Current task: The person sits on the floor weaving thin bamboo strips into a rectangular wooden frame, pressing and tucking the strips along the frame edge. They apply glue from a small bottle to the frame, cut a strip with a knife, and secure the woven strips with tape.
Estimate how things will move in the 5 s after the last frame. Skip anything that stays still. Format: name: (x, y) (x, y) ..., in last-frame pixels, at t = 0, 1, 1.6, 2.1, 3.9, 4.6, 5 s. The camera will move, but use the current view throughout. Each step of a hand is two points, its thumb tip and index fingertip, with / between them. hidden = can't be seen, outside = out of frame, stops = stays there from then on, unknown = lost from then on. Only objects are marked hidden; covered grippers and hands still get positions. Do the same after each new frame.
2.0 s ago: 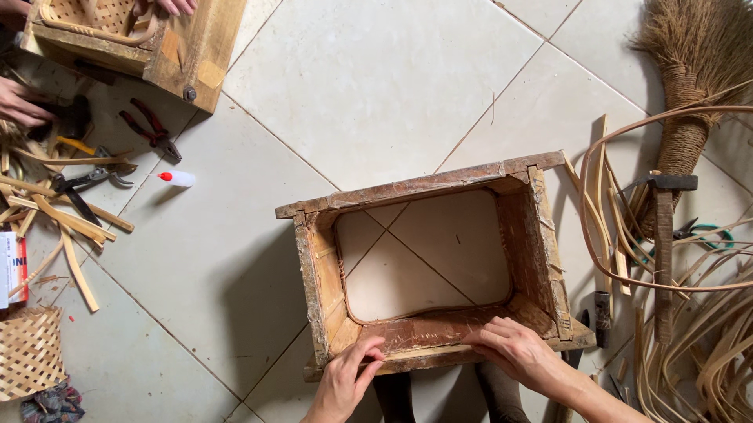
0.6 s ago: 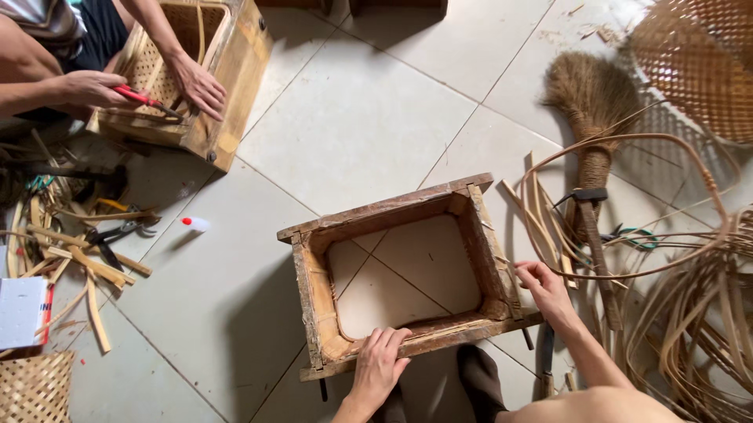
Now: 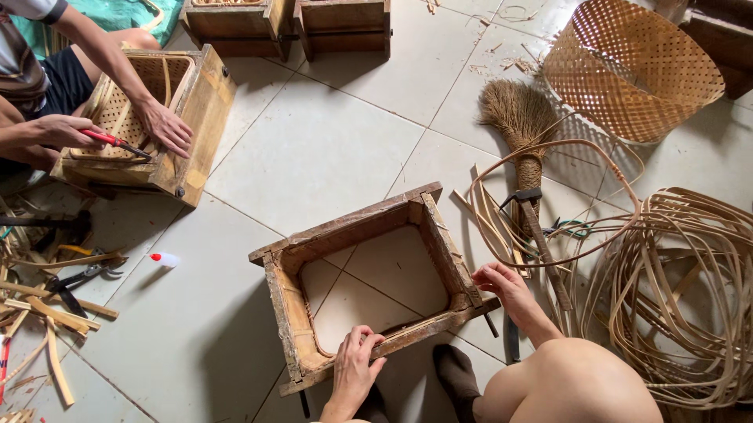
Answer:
small white glue bottle with red cap: (166, 260) (166, 260) (166, 260) (166, 260) (193, 249) (461, 300) (456, 306)
left hand: (384, 362)/(379, 340) (380, 362)/(376, 328) (389, 349)/(384, 304) (391, 352)/(385, 306) (301, 315)/(297, 300) (383, 352)/(386, 330) (381, 354)/(385, 331)
right hand: (486, 267)/(478, 273) (428, 332)/(420, 323) (415, 318)/(411, 314) (438, 269)/(431, 257) (160, 255)/(155, 242) (460, 298)/(440, 279) (461, 295)/(437, 279)

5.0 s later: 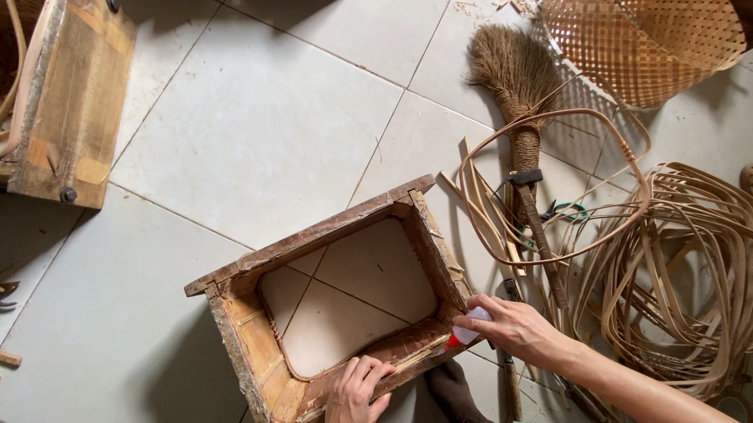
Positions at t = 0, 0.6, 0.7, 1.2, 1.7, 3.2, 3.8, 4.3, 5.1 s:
small white glue bottle with red cap: (468, 328) (464, 328) (464, 329) (466, 328) (468, 326) (373, 376) (376, 375) (427, 354) (425, 348)
left hand: (386, 398)/(389, 371) (386, 396)/(389, 371) (385, 397)/(388, 372) (386, 396)/(387, 371) (385, 387)/(388, 368) (363, 376)/(381, 362) (364, 378)/(385, 362) (369, 383)/(393, 367) (366, 384)/(391, 365)
right hand: (486, 333)/(458, 318) (487, 328)/(452, 314) (486, 330)/(452, 316) (487, 328)/(452, 315) (482, 337)/(453, 313) (396, 381)/(360, 363) (396, 379)/(363, 362) (438, 367)/(409, 343) (440, 352)/(406, 334)

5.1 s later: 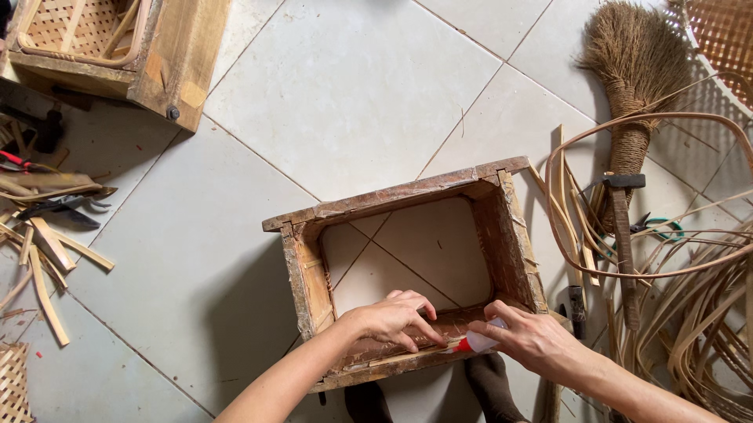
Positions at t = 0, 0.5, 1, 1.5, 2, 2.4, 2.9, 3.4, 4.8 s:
small white glue bottle with red cap: (482, 338) (477, 338) (460, 341) (462, 340) (462, 345) (487, 301) (248, 129) (234, 180) (234, 180)
left hand: (413, 358)/(441, 346) (413, 357)/(443, 347) (411, 355)/(440, 345) (411, 354)/(440, 344) (413, 355)/(442, 346) (421, 349)/(436, 332) (424, 326)/(440, 314) unknown
right hand: (500, 347)/(467, 320) (491, 350)/(463, 321) (479, 350)/(451, 326) (478, 351)/(452, 324) (484, 354)/(455, 328) (487, 316)/(471, 285) (238, 147)/(236, 122) (238, 171)/(209, 143) (466, 362)/(446, 335)

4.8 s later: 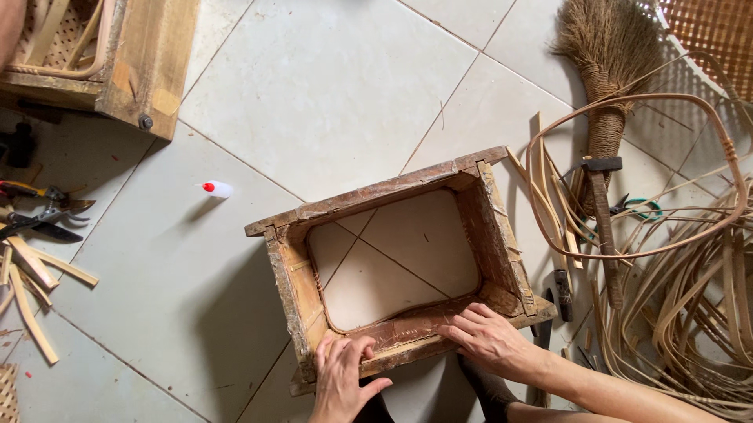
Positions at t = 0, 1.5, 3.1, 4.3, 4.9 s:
left hand: (386, 376)/(369, 338) (383, 377)/(382, 349) (382, 376)/(369, 348) unknown
right hand: (461, 353)/(440, 327) (462, 352)/(443, 333) (471, 351)/(450, 315) outside outside

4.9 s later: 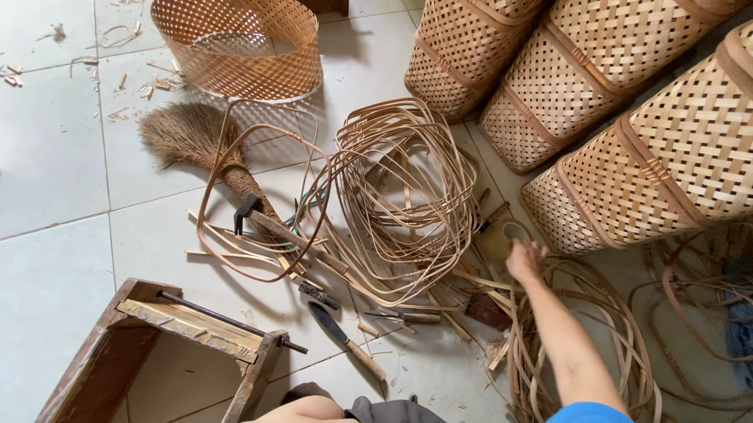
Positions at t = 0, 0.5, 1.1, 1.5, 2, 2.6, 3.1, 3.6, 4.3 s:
roll of clear yellowish tape: (508, 239) (325, 276) outside outside outside outside outside outside (195, 398)
right hand: (507, 250)/(510, 236) (360, 309)/(354, 293) (170, 408)/(115, 378) outside/(194, 404) outside outside outside outside/(211, 419) (211, 410)/(220, 377)

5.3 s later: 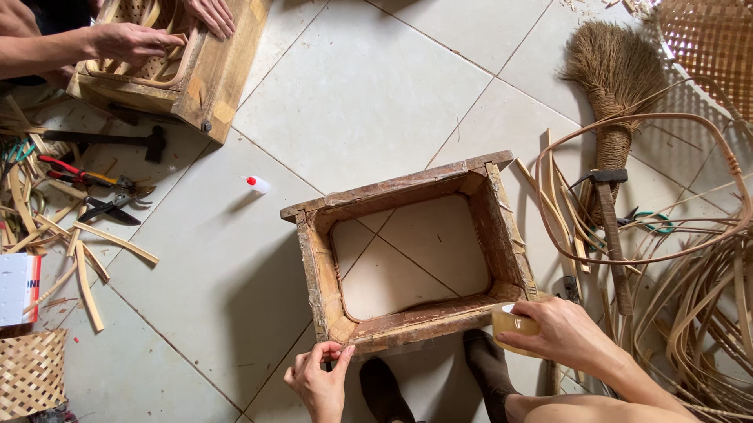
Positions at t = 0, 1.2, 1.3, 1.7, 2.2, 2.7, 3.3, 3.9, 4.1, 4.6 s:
roll of clear yellowish tape: (519, 330) (517, 331) (516, 329) (511, 329) (505, 327) (511, 321) (506, 319) (505, 327) (505, 330) (545, 326)
left hand: (351, 349)/(337, 352) (353, 348)/(338, 349) (353, 348)/(338, 349) (352, 349)/(337, 349) (355, 360)/(325, 345) (378, 379)/(358, 347) (382, 378)/(364, 346) (471, 377)/(473, 325) (475, 376)/(479, 324) (470, 376)/(483, 327)
right hand: (500, 339)/(513, 314) (498, 340)/(520, 324) (498, 339)/(520, 324) (491, 337)/(517, 324) (483, 334)/(514, 325) (490, 333)/(517, 324) (483, 333)/(512, 322) (478, 328)/(505, 323) (488, 326)/(502, 312) (524, 320)/(525, 307)

